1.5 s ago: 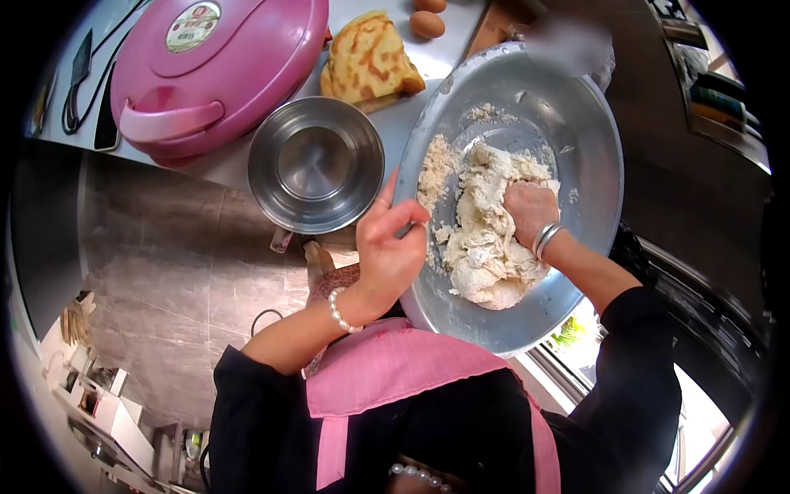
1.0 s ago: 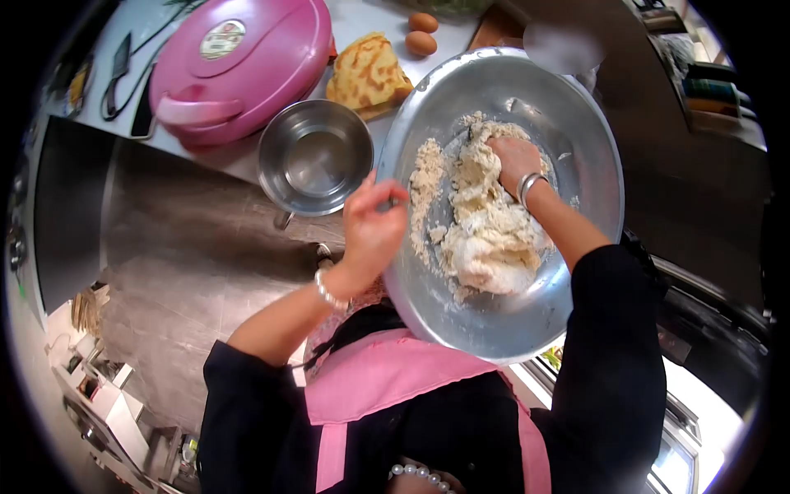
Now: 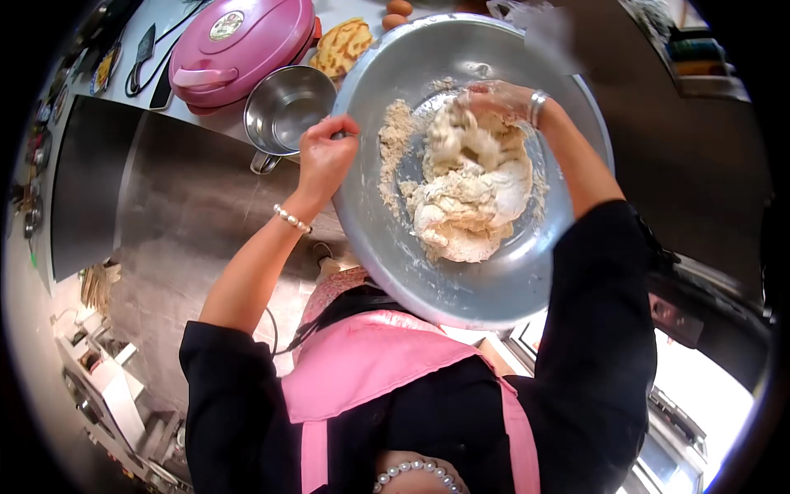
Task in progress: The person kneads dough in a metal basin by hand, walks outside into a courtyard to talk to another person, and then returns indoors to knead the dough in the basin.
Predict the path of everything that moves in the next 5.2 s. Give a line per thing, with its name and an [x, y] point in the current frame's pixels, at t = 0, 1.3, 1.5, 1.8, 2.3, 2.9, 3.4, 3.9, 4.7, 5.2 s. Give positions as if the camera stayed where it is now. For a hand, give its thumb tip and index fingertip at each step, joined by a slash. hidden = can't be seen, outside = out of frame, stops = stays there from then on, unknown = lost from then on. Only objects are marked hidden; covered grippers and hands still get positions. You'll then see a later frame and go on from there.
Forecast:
lump of dough: [474, 183] [467, 164] [465, 152] [466, 163] [473, 174] [435, 213] [439, 161] [431, 153] [444, 155] [437, 212]
large metal basin: [472, 170] [446, 125] [440, 123] [454, 154] [471, 177] [463, 175] [424, 136] [418, 120] [464, 167] [464, 177]
right hand: [463, 104]/[465, 99] [463, 191]/[463, 195] [451, 167]/[452, 167] [438, 143]/[435, 145] [543, 144]/[546, 138] [431, 263]/[441, 251] [404, 190]/[409, 193] [411, 125]/[407, 109] [464, 76]/[469, 67] [473, 218]/[481, 192]

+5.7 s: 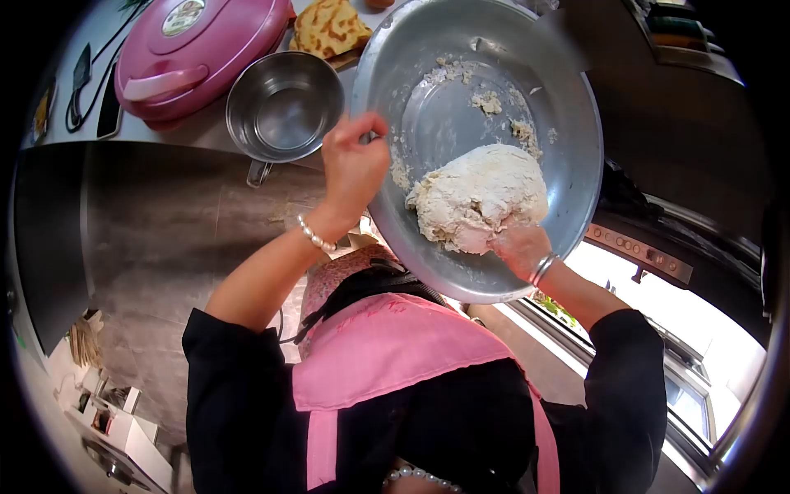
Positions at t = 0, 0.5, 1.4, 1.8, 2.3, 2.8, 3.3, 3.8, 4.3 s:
lump of dough: [479, 198] [460, 154] [458, 141] [461, 158] [475, 204] [468, 195] [465, 153] [469, 154] [458, 140]
large metal basin: [476, 146] [467, 113] [493, 163] [491, 161] [492, 167] [479, 141] [454, 107] [494, 158] [497, 153]
right hand: [500, 248]/[501, 250] [480, 166]/[477, 164] [440, 186]/[425, 187] [502, 105]/[496, 91] [511, 237]/[524, 219] [509, 228]/[508, 231] [494, 124]/[494, 122] [524, 146]/[514, 117] [520, 112]/[503, 117]

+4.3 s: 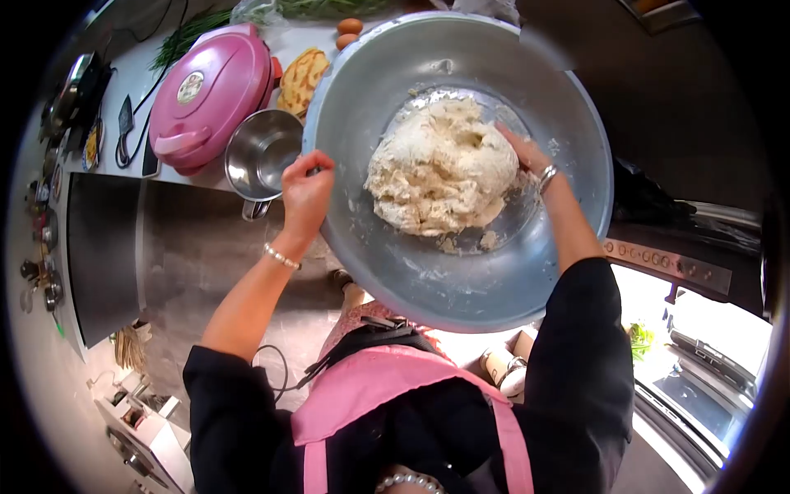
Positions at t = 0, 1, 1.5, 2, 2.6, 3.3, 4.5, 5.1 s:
lump of dough: [441, 167] [430, 177] [437, 169] [418, 191] [430, 223] [416, 173] [433, 186] [462, 243]
large metal basin: [457, 170] [387, 154] [390, 146] [445, 187] [444, 188] [390, 151] [444, 179] [434, 184]
left hand: [326, 173]/[328, 170] [330, 176]/[331, 169] [328, 177]/[331, 173] [320, 160]/[304, 138] [323, 165]/[322, 158] stops
right hand: [495, 125]/[487, 136] [454, 203]/[451, 192] [460, 136]/[463, 140] [461, 188]/[445, 155] [418, 241]/[428, 215] [399, 221]/[396, 218] [399, 96]/[418, 106] [501, 291]/[508, 284]

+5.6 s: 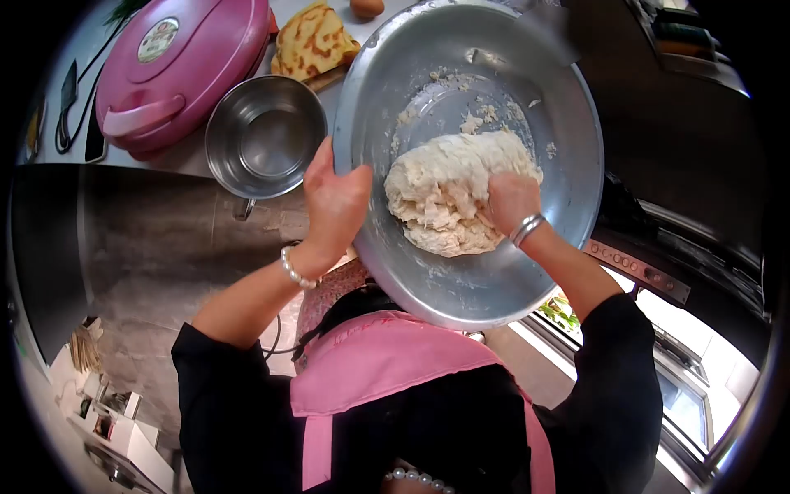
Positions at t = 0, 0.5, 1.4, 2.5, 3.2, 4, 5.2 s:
lump of dough: [457, 191] [450, 160] [455, 157] [444, 156] [481, 189] [500, 264] [457, 147]
large metal basin: [468, 163] [451, 135] [494, 193] [442, 138] [495, 193] [484, 204] [454, 137]
left hand: [360, 168]/[364, 149] [359, 169]/[353, 132] [365, 168]/[367, 148] [361, 177]/[347, 131] [360, 169]/[365, 154] [360, 167]/[366, 148] [357, 168]/[355, 136]
right hand: [494, 195]/[495, 196] [464, 98]/[445, 89] [530, 132]/[510, 141] [452, 167]/[440, 140] [536, 169]/[527, 129] [522, 294]/[534, 286] [458, 108]/[437, 97]

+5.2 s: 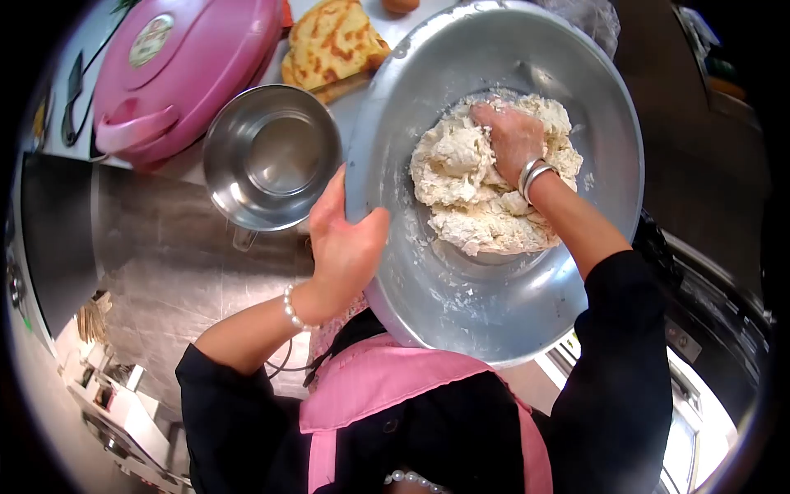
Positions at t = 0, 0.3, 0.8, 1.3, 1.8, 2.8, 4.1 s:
lump of dough: [491, 177] [495, 192] [492, 176] [508, 286] [505, 207] [500, 166] [509, 175]
large metal basin: [492, 183] [522, 246] [530, 233] [520, 245] [524, 189] [529, 241] [514, 184]
left hand: [375, 209]/[375, 170] [380, 214]/[388, 187] [382, 211]/[391, 187] [381, 205]/[385, 177] [377, 215]/[380, 184] [381, 214]/[385, 187] [380, 215]/[383, 180]
right hand: [498, 131]/[474, 116] [504, 148]/[491, 115] [508, 84]/[517, 99] [491, 308]/[519, 276] [495, 191]/[528, 163] [523, 78]/[516, 89] [458, 103]/[475, 89]

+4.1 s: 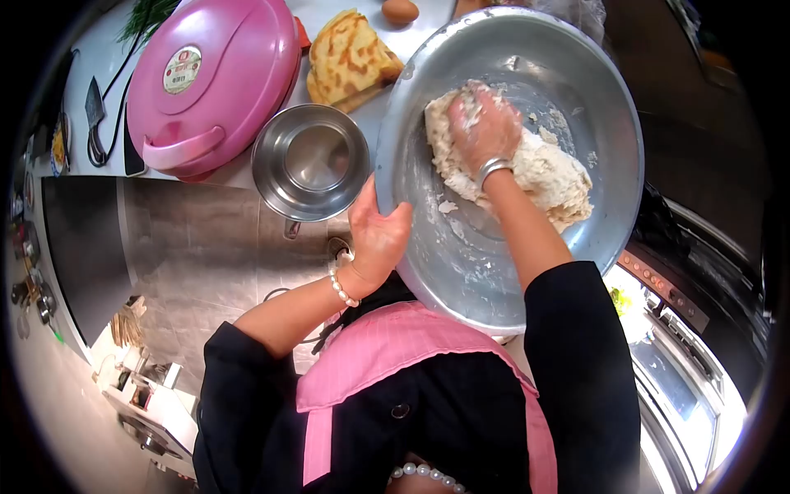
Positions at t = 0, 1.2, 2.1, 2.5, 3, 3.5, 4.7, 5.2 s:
lump of dough: [509, 161] [504, 194] [502, 189] [501, 162] [507, 170] [507, 170] [501, 188] [497, 157]
large metal basin: [507, 170] [525, 219] [516, 181] [504, 152] [526, 218] [524, 213] [515, 174] [504, 178]
right hand: [459, 103]/[473, 88] [550, 105]/[532, 108] [506, 149]/[513, 140] [508, 90]/[509, 71] [521, 86]/[513, 82] [517, 68]/[516, 84] [504, 163]/[504, 149] [488, 60]/[495, 71]

